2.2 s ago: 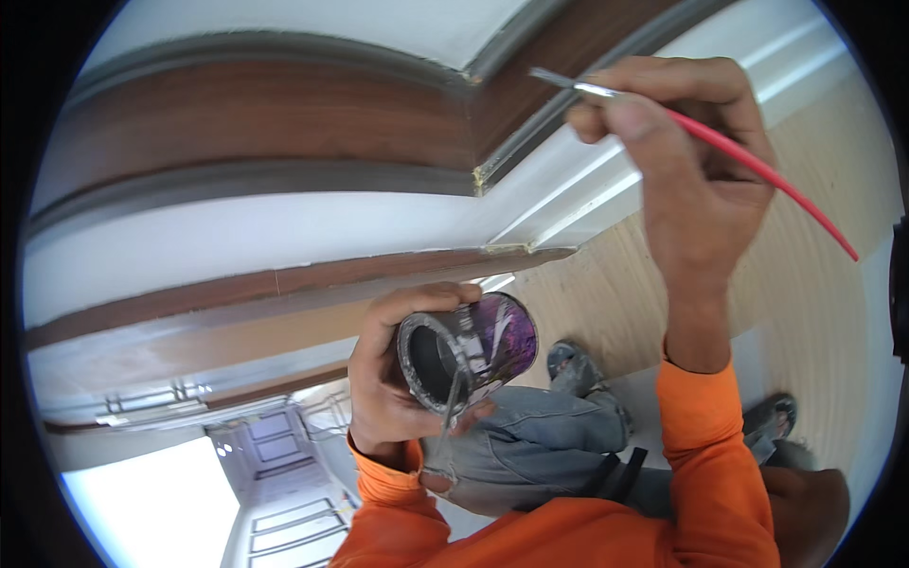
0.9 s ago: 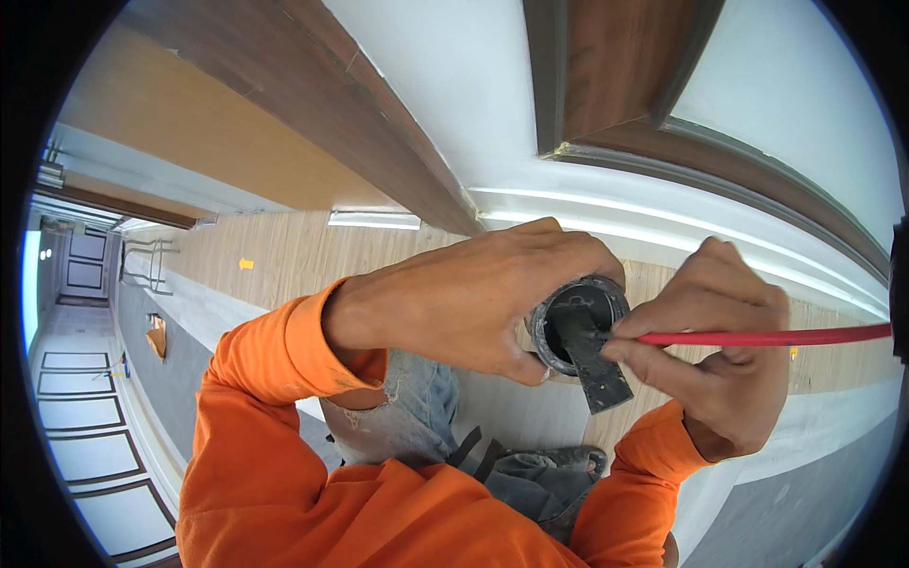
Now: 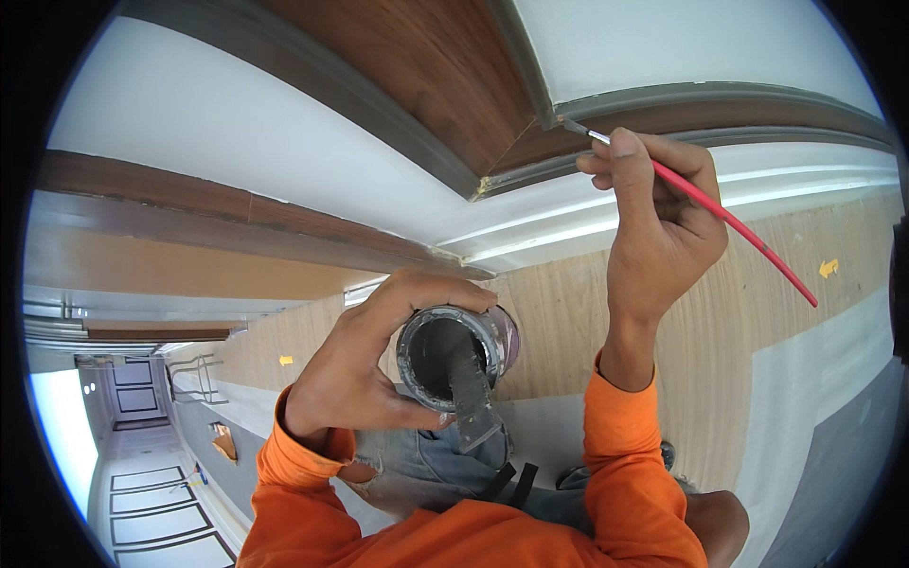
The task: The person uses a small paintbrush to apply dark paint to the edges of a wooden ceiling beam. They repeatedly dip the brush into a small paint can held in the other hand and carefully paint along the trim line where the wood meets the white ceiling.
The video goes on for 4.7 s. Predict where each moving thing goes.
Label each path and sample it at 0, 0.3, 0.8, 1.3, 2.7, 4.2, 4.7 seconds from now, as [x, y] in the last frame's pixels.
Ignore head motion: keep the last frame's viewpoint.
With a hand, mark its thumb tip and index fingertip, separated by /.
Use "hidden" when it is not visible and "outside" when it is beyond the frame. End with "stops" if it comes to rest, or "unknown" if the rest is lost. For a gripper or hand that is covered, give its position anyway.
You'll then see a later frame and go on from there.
red-handled paintbrush: [699, 196] [694, 188] [711, 182] [727, 163] [740, 159] [724, 93] [708, 61]
left hand: [461, 420]/[470, 303] [452, 436]/[457, 306] [453, 440]/[460, 305] [457, 440]/[463, 303] [453, 441]/[461, 305] [447, 412]/[462, 295] [440, 416]/[462, 293]
right hand: [615, 138]/[629, 140] [610, 133]/[626, 135] [611, 123]/[627, 124] [614, 111]/[631, 112] [618, 104]/[633, 107] [590, 85]/[604, 91] [592, 77]/[601, 81]

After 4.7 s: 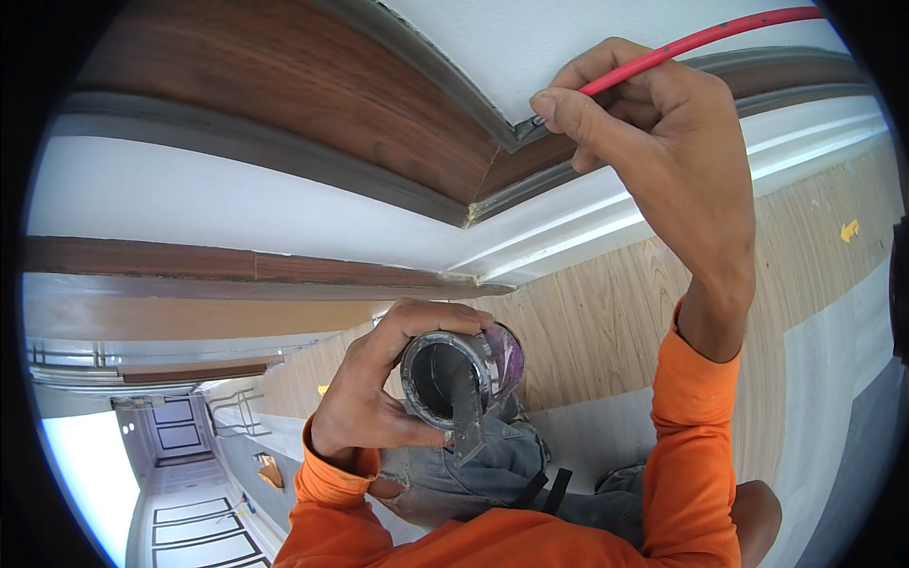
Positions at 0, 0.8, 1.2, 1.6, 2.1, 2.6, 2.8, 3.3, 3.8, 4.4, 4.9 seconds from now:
red-handled paintbrush: [665, 54] [648, 39] [654, 31] [648, 43] [690, 176] [635, 223] [640, 232] [640, 225] [645, 225] [645, 312] [621, 313]
small paint can with stirrer: [460, 373] [460, 372] [461, 373] [462, 374] [460, 376] [458, 378] [455, 378] [452, 385] [454, 386] [500, 346] [548, 352]
left hand: [459, 437]/[465, 326] [470, 434]/[466, 326] [469, 439]/[465, 326] [468, 441]/[465, 328] [468, 433]/[468, 328] [471, 435]/[461, 331] [467, 435]/[457, 331] [466, 440]/[459, 336] [458, 439]/[459, 339] [496, 392]/[513, 311] [547, 393]/[558, 321]
right hand: [548, 104]/[563, 103] [546, 103]/[557, 102] [546, 105]/[561, 104] [546, 121]/[561, 118] [572, 148]/[587, 137] [541, 169]/[559, 159] [550, 170]/[570, 163] [552, 163]/[569, 160] [565, 171]/[577, 171] [580, 306]/[582, 289] [564, 352]/[562, 337]

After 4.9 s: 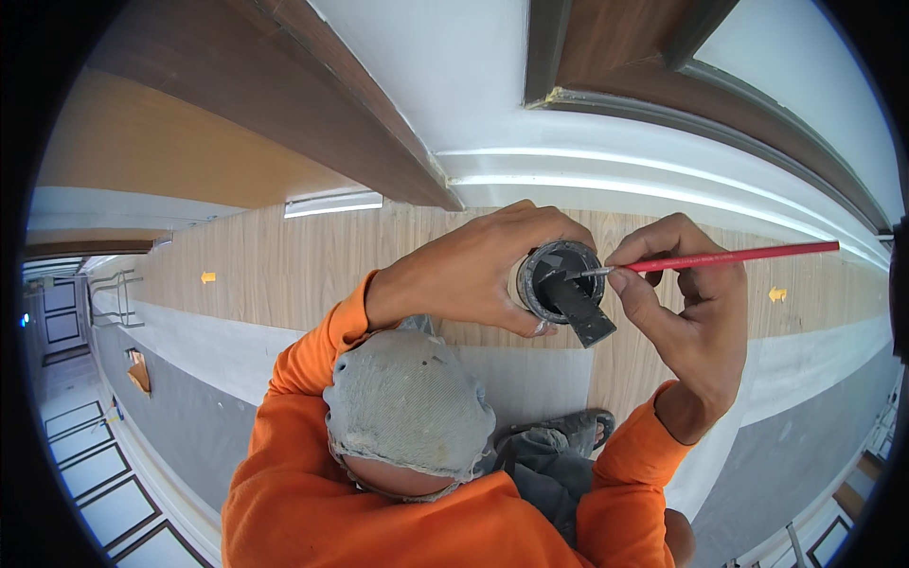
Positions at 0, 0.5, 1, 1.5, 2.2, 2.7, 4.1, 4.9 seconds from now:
red-handled paintbrush: [703, 260] [665, 261] [684, 263] [678, 195] [656, 181] [664, 178] [687, 195] [687, 196]
small paint can with stirrer: [560, 281] [561, 286] [559, 272] [501, 225] [458, 223] [457, 221] [452, 218] [449, 218]
left hand: [541, 329]/[584, 250] [543, 324]/[587, 251] [540, 316]/[583, 241] [502, 286]/[522, 188] [456, 278]/[473, 188] [455, 275]/[473, 185] [455, 274]/[470, 182] [454, 274]/[466, 180]
right hand: [617, 282]/[624, 264] [594, 282]/[590, 262] [605, 282]/[608, 265] [655, 187]/[646, 171] [587, 127]/[600, 125] [590, 117]/[606, 119] [610, 125]/[625, 124] [617, 124]/[631, 123]

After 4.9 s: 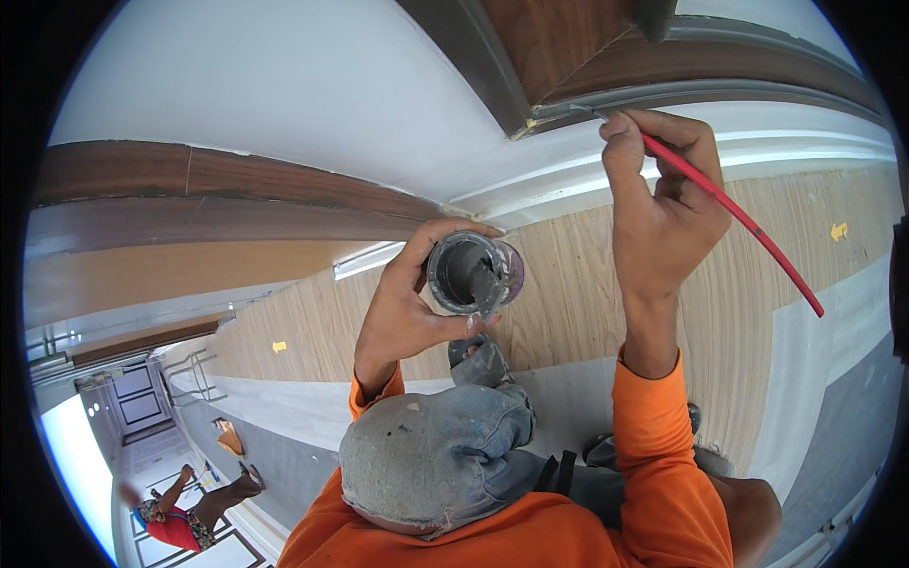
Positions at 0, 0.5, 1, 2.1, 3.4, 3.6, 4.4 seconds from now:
red-handled paintbrush: [713, 190] [668, 242] [701, 182] [703, 136] [705, 151] [709, 147] [708, 133]
right hand: [612, 126]/[627, 120] [584, 145]/[602, 138] [606, 133]/[621, 132] [593, 108]/[606, 111] [597, 134]/[600, 114] stops

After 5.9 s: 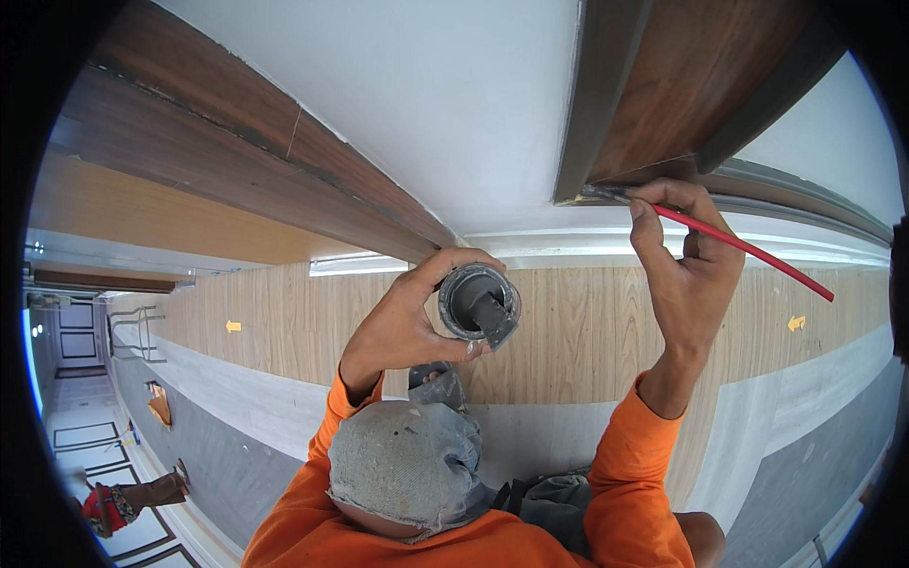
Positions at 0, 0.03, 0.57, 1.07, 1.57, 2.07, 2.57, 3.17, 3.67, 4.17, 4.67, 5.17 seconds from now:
red-handled paintbrush: [713, 231] [716, 233] [711, 230] [711, 229] [708, 232] [710, 235] [710, 234] [712, 232] [714, 251] [664, 288] stops
right hand: [639, 212]/[645, 199] [639, 212]/[645, 198] [629, 210]/[632, 199] [627, 208]/[632, 194] [626, 211]/[630, 196] [626, 214]/[630, 196] [627, 215]/[628, 200] [628, 215]/[632, 200] [640, 228]/[649, 211] [600, 233]/[612, 223] stops

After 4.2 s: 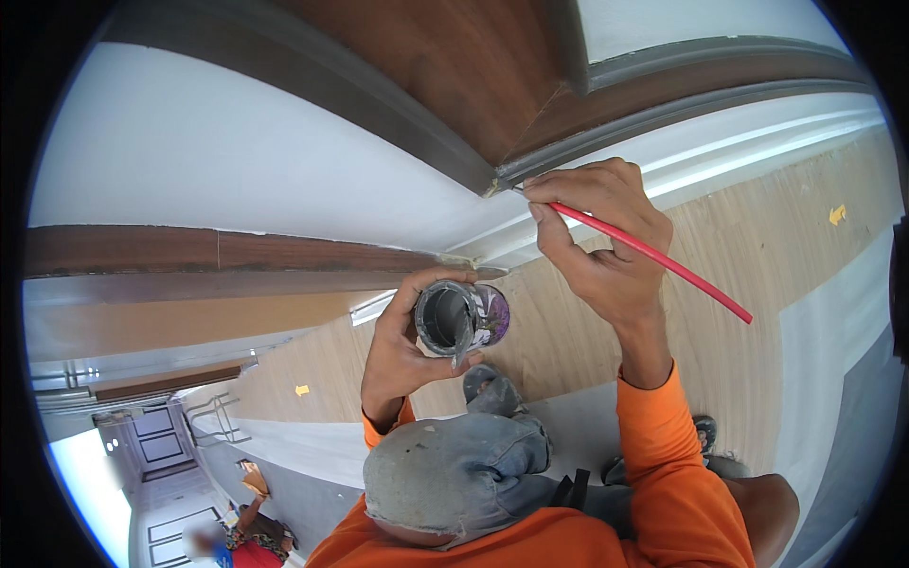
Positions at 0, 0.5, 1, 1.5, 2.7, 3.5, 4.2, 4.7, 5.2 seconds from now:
red-handled paintbrush: [631, 240] [630, 245] [633, 237] [627, 237] [663, 170] [563, 269] [638, 188] [640, 214] [645, 214]
small paint can with stirrer: [460, 317] [455, 315] [452, 316] [453, 316] [477, 314] [506, 332] [488, 324] stops
left hand: [480, 364]/[456, 272] [474, 362]/[449, 272] [471, 361]/[446, 274] [472, 360]/[446, 272] [497, 361]/[482, 277] [509, 370]/[510, 293] [499, 367]/[491, 287] [496, 375]/[489, 289] [496, 374]/[486, 287]
right hand: [541, 209]/[539, 197] [535, 205]/[535, 196] [532, 208]/[531, 197] [532, 208]/[529, 199] [585, 180]/[586, 165] [518, 329]/[505, 317] [581, 196]/[587, 180] [553, 199]/[555, 181] [549, 200]/[548, 184]

